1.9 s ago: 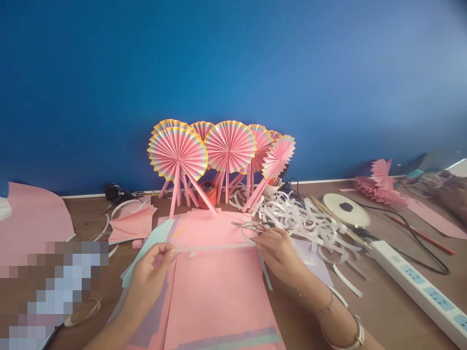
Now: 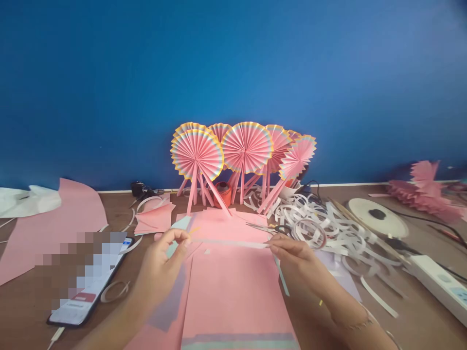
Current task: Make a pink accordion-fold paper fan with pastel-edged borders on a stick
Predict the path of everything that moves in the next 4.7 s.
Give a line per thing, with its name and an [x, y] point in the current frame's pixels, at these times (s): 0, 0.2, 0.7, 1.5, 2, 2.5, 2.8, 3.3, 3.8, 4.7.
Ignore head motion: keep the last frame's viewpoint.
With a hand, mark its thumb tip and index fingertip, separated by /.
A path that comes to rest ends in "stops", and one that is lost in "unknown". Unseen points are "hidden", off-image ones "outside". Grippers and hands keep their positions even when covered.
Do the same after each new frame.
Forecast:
pink paper sheet with pastel border: [236, 298] [236, 298] [236, 298] [236, 298] [236, 298] [236, 298] [236, 298] [236, 298] [241, 301] [237, 283]
white double-sided tape strip: [230, 243] [229, 247] [229, 255] [231, 255] [228, 255] [229, 255] [229, 255] [230, 256] [228, 256] [236, 246]
left hand: [188, 239]/[188, 245] [189, 243]/[189, 250] [189, 251]/[183, 244] [190, 256]/[190, 248] [191, 255]/[190, 249] [191, 256]/[191, 249] [192, 256]/[193, 251] [189, 257]/[196, 254] [199, 261]/[204, 252] [206, 244]/[202, 251]
right hand: [270, 247]/[266, 255] [267, 249]/[260, 244] [267, 251]/[265, 246] [265, 255]/[264, 246] [269, 256]/[264, 247] [269, 257]/[263, 247] [269, 258]/[262, 247] [275, 259]/[268, 246] [259, 257]/[247, 250] [279, 231]/[276, 239]

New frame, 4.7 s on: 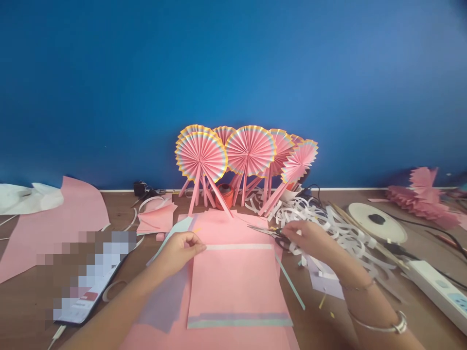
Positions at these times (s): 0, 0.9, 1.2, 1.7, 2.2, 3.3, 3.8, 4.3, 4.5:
pink paper sheet with pastel border: [238, 284] [249, 290] [244, 294] [247, 297] [246, 296] [247, 296] [246, 294] [249, 291] [255, 265]
white double-sided tape strip: [238, 247] [242, 247] [285, 262] [283, 262] hidden hidden hidden [238, 243] [273, 216]
left hand: [208, 245]/[204, 252] [225, 247]/[225, 253] [223, 252]/[228, 256] [223, 254]/[228, 258] [224, 255]/[229, 259] [223, 255]/[228, 260] [223, 256]/[228, 260] [220, 251]/[224, 255] [212, 241]/[215, 245]
right hand: [280, 233]/[277, 241] [238, 243]/[234, 244] [233, 248]/[228, 253] [233, 251]/[227, 256] [234, 251]/[227, 255] [235, 252]/[227, 258] [235, 252]/[227, 257] [247, 239]/[242, 243] [291, 212]/[286, 214]

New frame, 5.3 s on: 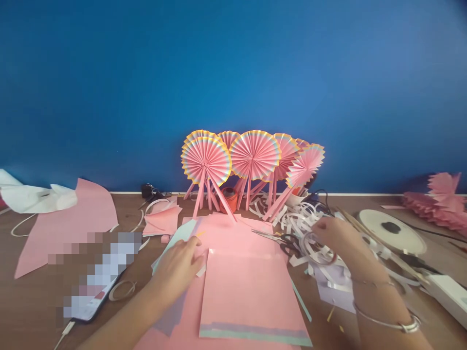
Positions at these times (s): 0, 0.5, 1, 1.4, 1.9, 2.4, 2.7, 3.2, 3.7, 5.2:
black-handled scissors: [279, 240] [276, 238] [275, 237] [286, 237] [286, 233] [234, 260] [232, 260] [234, 259] [235, 258] [235, 255]
light blue paper piece: [177, 238] [181, 237] [178, 244] [177, 248] [193, 213] [205, 208] stops
left hand: [195, 256]/[199, 249] [173, 245]/[177, 250] [169, 250]/[171, 246] [169, 245]/[172, 248] [191, 216]/[190, 219] [206, 211]/[202, 215] stops
right hand: [315, 227]/[314, 233] [295, 245]/[288, 247] [297, 244]/[281, 233] [296, 240]/[277, 230] [280, 241]/[273, 221] [228, 284]/[226, 265] [226, 281]/[226, 265] [227, 278]/[227, 265] [226, 279]/[228, 265] [227, 271]/[231, 265]

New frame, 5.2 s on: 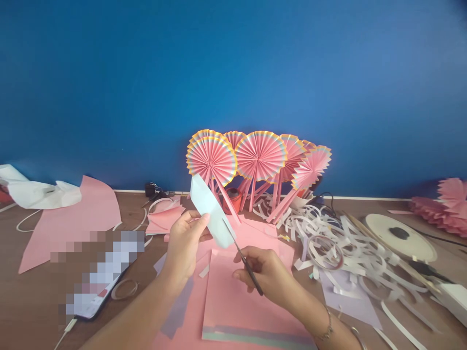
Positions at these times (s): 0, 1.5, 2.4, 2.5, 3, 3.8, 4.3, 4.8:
light blue paper piece: [212, 211] [228, 227] [224, 233] [224, 234] [227, 236] [228, 244] [229, 248] [233, 252]
left hand: [212, 213]/[207, 218] [227, 225]/[226, 230] [219, 216]/[222, 223] [220, 218]/[222, 226] [225, 223]/[225, 234] [222, 219]/[223, 229] [226, 224]/[225, 238] [232, 229]/[229, 242]
right hand: [231, 273]/[235, 267] [235, 268]/[238, 263] [239, 273]/[237, 268] [238, 273]/[237, 268] [239, 271]/[238, 266] [240, 272]/[236, 263] [237, 268]/[236, 262] [242, 271]/[237, 262]

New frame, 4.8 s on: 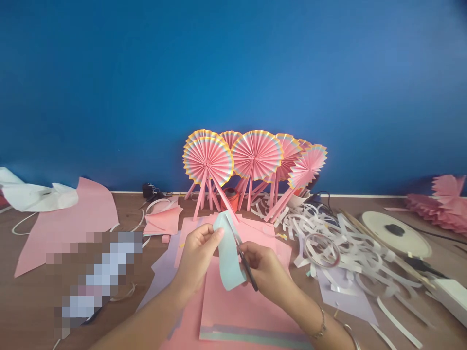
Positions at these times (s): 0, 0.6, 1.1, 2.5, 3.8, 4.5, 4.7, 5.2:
black-handled scissors: [242, 255] [242, 256] [243, 255] [251, 252] [307, 245] [311, 245] [312, 248] [314, 254]
light blue paper piece: [229, 251] [230, 252] [233, 253] [225, 262] [157, 284] [166, 256] stops
thin light blue paper strip: hidden hidden hidden [234, 255] [205, 247] [193, 253] [215, 253] [231, 244]
left hand: [229, 228]/[225, 242] [230, 229]/[226, 243] [232, 232]/[228, 246] [222, 226]/[219, 237] [200, 217]/[192, 217] [196, 215]/[193, 221] [217, 220]/[212, 226] [218, 237]/[216, 244]
right hand: [239, 270]/[234, 261] [233, 268]/[234, 260] [235, 268]/[234, 261] [240, 261]/[244, 248] [314, 259]/[304, 237] [325, 248]/[315, 249] [273, 236]/[267, 237] [244, 245]/[247, 256]

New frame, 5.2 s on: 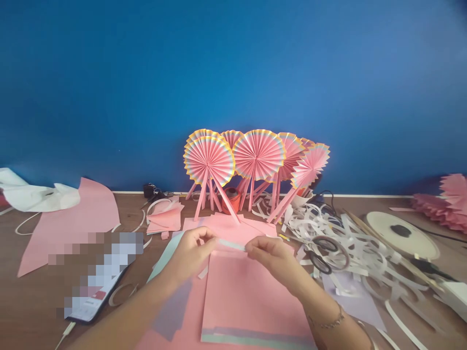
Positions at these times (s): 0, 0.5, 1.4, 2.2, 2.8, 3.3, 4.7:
thin light blue paper strip: [232, 245] [230, 253] [230, 255] [229, 255] [229, 254] [228, 255] [233, 257]
left hand: [219, 238]/[217, 245] [210, 248]/[210, 255] [206, 250]/[208, 255] [206, 251]/[207, 256] [206, 251]/[207, 256] [206, 251]/[207, 256] [231, 286]/[239, 261]
right hand: [246, 247]/[249, 258] [251, 253]/[251, 259] stops

